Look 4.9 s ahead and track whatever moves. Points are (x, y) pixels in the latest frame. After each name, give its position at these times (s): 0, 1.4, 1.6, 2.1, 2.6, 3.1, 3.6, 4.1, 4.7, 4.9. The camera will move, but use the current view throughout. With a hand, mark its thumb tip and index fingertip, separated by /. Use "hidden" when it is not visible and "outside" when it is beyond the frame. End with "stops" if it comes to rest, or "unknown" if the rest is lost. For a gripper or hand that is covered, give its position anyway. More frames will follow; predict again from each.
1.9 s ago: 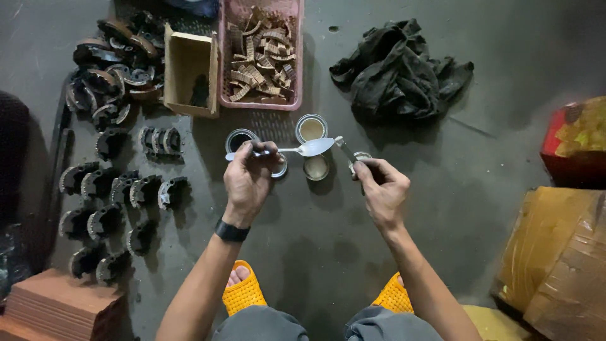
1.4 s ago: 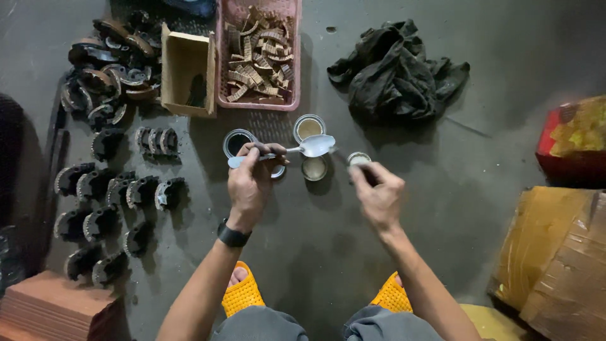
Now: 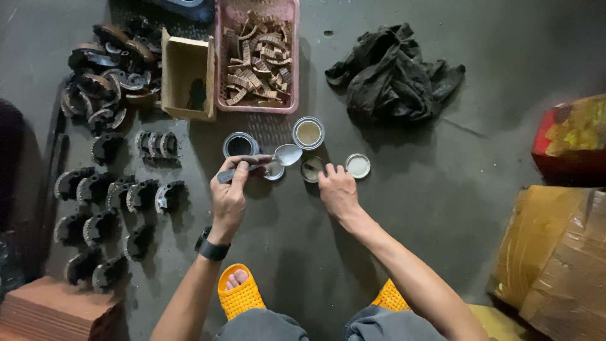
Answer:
metal spoon: (268, 161) (437, 60) (444, 65) (474, 58) (395, 88) (363, 98) (364, 114) (373, 131) (386, 125) (375, 112)
thin flat metal strip: (320, 170) (323, 188) stops
dark cloth rag: (395, 78) (394, 92) (397, 91) (394, 101) (379, 90) (382, 95) (387, 95) (381, 96) (382, 89) (385, 89)
left hand: (243, 162)/(257, 161) (366, 85)/(364, 78) (370, 86)/(367, 91) (351, 86)/(345, 79) (338, 57)/(346, 58) (355, 84)/(358, 88) (356, 90)/(352, 84) (356, 90)/(357, 82) (344, 94)/(344, 105) (356, 103)/(360, 101)
right hand: (327, 183)/(325, 177) (416, 83)/(417, 81) (428, 85)/(426, 81) (454, 79)/(452, 74) (396, 101)/(390, 96) (363, 109)/(356, 117) (365, 127)/(358, 130) (376, 143)/(371, 145) (382, 138)/(374, 137) (376, 121)/(369, 119)

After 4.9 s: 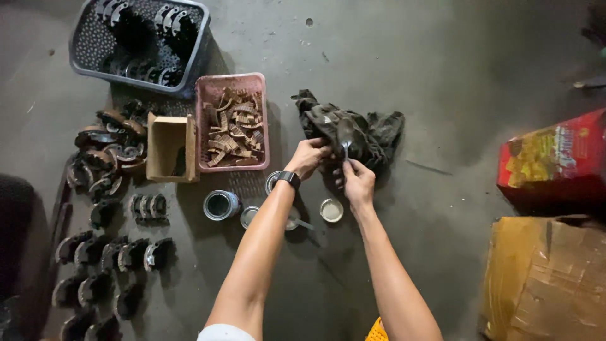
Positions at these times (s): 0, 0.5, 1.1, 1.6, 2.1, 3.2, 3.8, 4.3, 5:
metal spoon: (346, 153) (336, 146) (362, 164) (349, 140) (338, 156) (346, 126) (345, 152) (366, 137) (368, 140)
left hand: (329, 147)/(333, 145) (326, 139)/(325, 142) (303, 118)/(306, 130) (339, 139)/(337, 137) (334, 128)/(328, 126) (341, 123)/(341, 119) (333, 118)/(325, 129) (343, 119)/(347, 122) (341, 122)/(340, 132)
right hand: (347, 162)/(341, 160) (336, 156)/(332, 158) (362, 175)/(355, 176) (346, 155)/(340, 159) (339, 165)/(334, 170) (344, 138)/(339, 141) (345, 162)/(341, 169) (362, 150)/(357, 156) (363, 155)/(358, 162)

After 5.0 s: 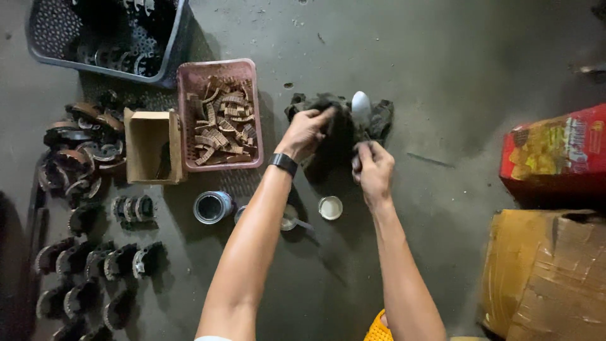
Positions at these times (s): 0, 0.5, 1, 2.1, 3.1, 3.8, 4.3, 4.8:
metal spoon: (364, 129) (341, 166) (332, 138) (341, 123) (340, 122) hidden hidden hidden
dark cloth rag: (339, 128) (343, 126) (341, 125) (333, 128) (329, 118) (327, 117) (332, 113) (329, 108)
left hand: (335, 109)/(334, 119) (305, 92)/(306, 105) (333, 118)/(330, 116) (334, 116)/(330, 115) (330, 131)/(326, 129) (343, 101)/(332, 90) (328, 87)/(317, 95) (338, 99)/(334, 96)
right hand: (358, 145)/(353, 152) (346, 171)/(341, 177) (335, 144)/(333, 148) (347, 135)/(345, 139) (354, 144)/(357, 145) (347, 128)/(349, 118) (339, 132)/(341, 129) (348, 129)/(343, 132)

